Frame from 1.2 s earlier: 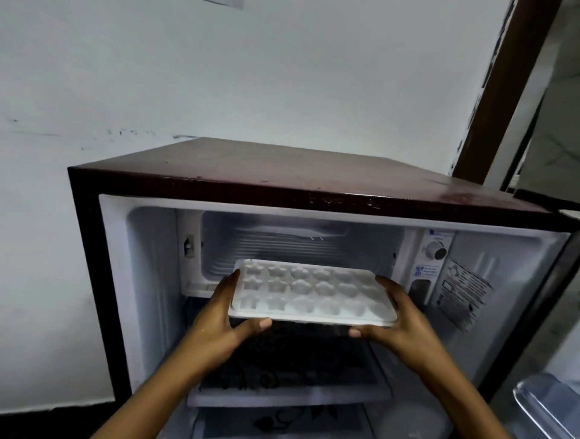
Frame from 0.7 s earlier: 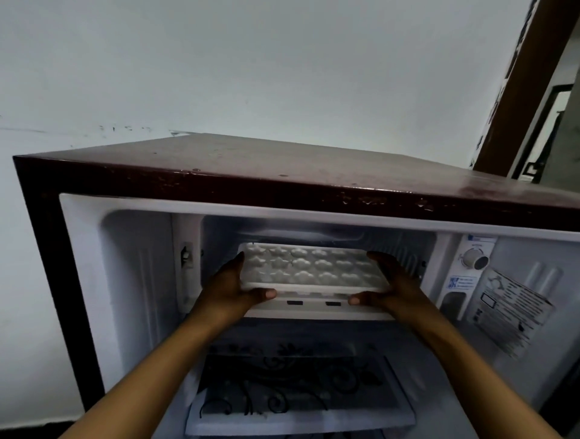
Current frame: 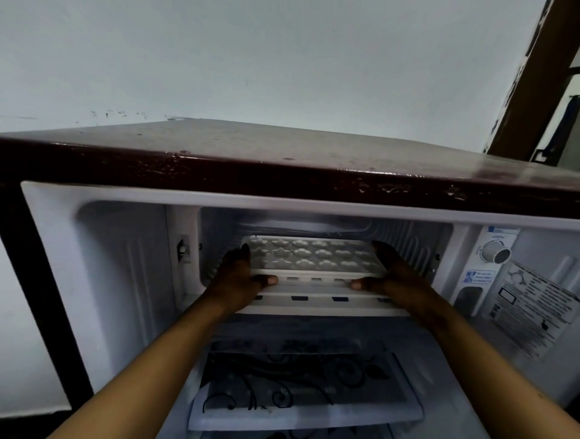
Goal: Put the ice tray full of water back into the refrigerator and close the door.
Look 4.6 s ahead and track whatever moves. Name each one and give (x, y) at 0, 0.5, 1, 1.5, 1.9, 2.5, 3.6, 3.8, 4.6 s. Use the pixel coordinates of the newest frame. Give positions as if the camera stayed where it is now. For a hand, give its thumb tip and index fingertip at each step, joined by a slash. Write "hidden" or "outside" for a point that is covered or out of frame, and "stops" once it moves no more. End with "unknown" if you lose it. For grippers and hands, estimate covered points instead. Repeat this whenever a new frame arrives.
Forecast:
left hand: (274, 272)/(246, 237) (301, 322)/(281, 264) outside unknown
right hand: (350, 281)/(366, 237) (381, 339)/(382, 283) unknown

